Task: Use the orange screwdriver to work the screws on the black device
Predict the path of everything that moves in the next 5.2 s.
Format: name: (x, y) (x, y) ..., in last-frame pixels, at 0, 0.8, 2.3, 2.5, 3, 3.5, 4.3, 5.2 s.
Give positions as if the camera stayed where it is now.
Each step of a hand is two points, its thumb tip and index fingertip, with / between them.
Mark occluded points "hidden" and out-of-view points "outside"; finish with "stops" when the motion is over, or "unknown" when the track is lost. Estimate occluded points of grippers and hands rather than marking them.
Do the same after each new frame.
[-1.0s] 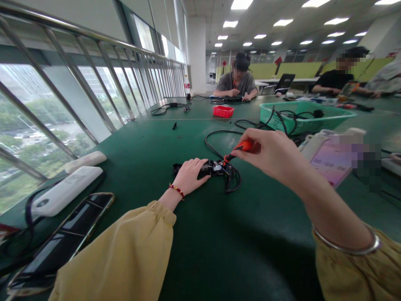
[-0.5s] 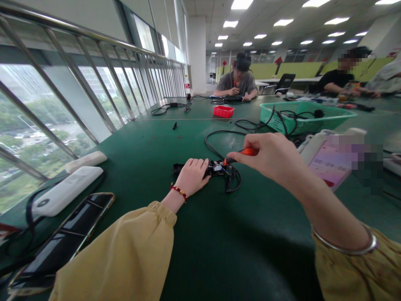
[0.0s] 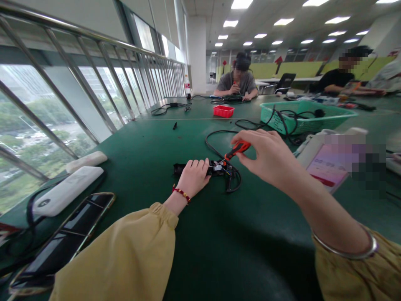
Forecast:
orange and black screwdriver: (236, 150) (235, 150) (236, 146) (240, 152) (237, 148) (240, 152) (234, 150) (257, 180)
left hand: (209, 176)/(208, 161) (209, 174)/(208, 161) (173, 149)/(191, 146) (163, 140)/(192, 139) (160, 144)/(185, 140) (208, 170)/(205, 163) (207, 172)/(206, 165) (206, 173)/(207, 166)
right hand: (239, 154)/(233, 147) (235, 155)/(236, 151) (238, 150)/(237, 135) (234, 149)/(240, 145) (237, 155)/(237, 136) (233, 150)/(238, 142) (228, 153)/(228, 150) (255, 183)/(255, 178)

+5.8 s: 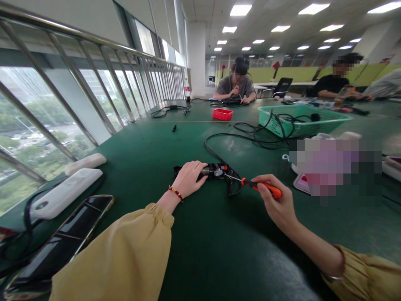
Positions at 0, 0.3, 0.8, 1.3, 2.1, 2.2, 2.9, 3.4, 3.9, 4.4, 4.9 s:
orange and black screwdriver: (256, 186) (257, 183) (256, 184) (256, 190) (256, 187) (256, 189) (255, 186) (238, 200) (237, 202) (239, 194) (244, 181)
black corded device: (206, 171) (205, 172) (205, 172) (206, 172) (205, 172) (205, 172) (205, 172) (191, 172) (128, 167) (130, 161) (210, 168)
left hand: (206, 177)/(208, 167) (207, 177)/(208, 169) (206, 178)/(208, 169) (206, 178)/(208, 169) (206, 178)/(208, 169) (206, 178)/(208, 169) (206, 178)/(207, 168) (192, 176)/(188, 174) (128, 170)/(125, 163) (129, 164)/(127, 157) (212, 172)/(210, 165)
right hand: (257, 185)/(254, 184) (258, 187)/(265, 181) (260, 191)/(269, 182) (257, 191)/(261, 184) (257, 190)/(263, 182) (256, 190)/(260, 183) (257, 191)/(261, 181) (238, 211)/(231, 204) (238, 212)/(228, 205) (239, 202)/(230, 193) (245, 190)/(239, 177)

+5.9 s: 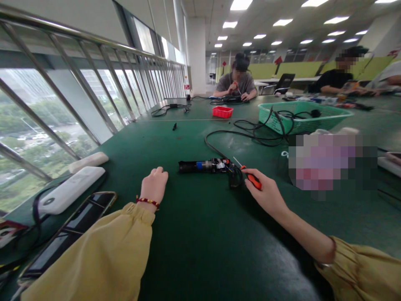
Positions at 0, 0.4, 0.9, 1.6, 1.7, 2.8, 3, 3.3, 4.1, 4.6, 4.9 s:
orange and black screwdriver: (248, 175) (244, 183) (238, 190) (237, 188) (236, 188) (240, 184) (252, 175) (245, 185) (246, 189) stops
black corded device: (206, 166) (206, 166) (196, 170) (196, 170) (196, 170) (197, 170) (195, 170) (198, 171) stops
left hand: (162, 178)/(167, 180) (194, 185)/(197, 185) (197, 173)/(199, 174) (202, 170)/(204, 169) (206, 171)/(209, 169) (206, 176)/(207, 162) (198, 175)/(192, 160) (205, 178)/(197, 167) (207, 179)/(200, 168) stops
right hand: (246, 182)/(242, 174) (242, 189)/(236, 184) (237, 196)/(230, 190) (236, 196)/(229, 190) (236, 197)/(229, 190) (240, 190)/(238, 179) (250, 181)/(253, 174) (244, 191)/(247, 183) (244, 194)/(244, 186) stops

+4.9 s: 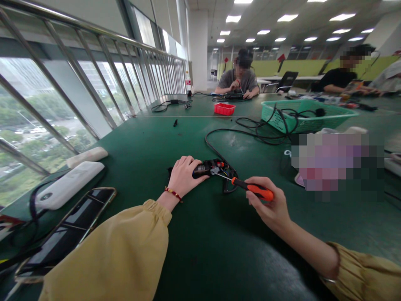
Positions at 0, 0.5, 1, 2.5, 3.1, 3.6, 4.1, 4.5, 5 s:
orange and black screwdriver: (248, 187) (249, 186) (248, 188) (244, 196) (243, 196) (244, 192) (244, 196) (244, 195) (242, 191)
right hand: (247, 192)/(245, 185) (251, 194)/(253, 183) (250, 192)/(247, 183) (244, 200)/(247, 189) stops

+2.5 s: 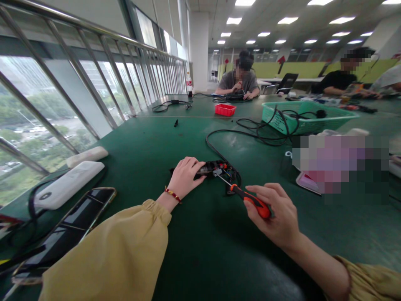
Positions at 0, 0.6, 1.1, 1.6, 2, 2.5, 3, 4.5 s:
orange and black screwdriver: (246, 197) (245, 197) (246, 194) (246, 197) (246, 197) (244, 193) (245, 200) (253, 191)
right hand: (246, 201)/(249, 190) (247, 203)/(248, 194) (249, 201)/(252, 190) (248, 201)/(249, 190) (246, 203)/(247, 194) (249, 203)/(254, 191) (244, 204)/(237, 195) (258, 190)/(248, 181)

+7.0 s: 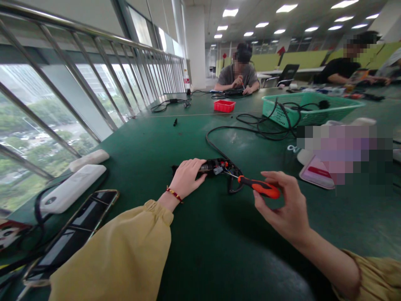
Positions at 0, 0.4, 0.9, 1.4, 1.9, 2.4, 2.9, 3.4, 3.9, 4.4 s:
right hand: (257, 191)/(262, 177) (255, 194)/(259, 178) (253, 192)/(255, 182) (257, 191)/(264, 175) (254, 191)/(253, 186) (258, 188)/(265, 173) (254, 190)/(254, 182) (259, 186)/(263, 173) (262, 186)/(269, 168) (256, 187)/(255, 178)

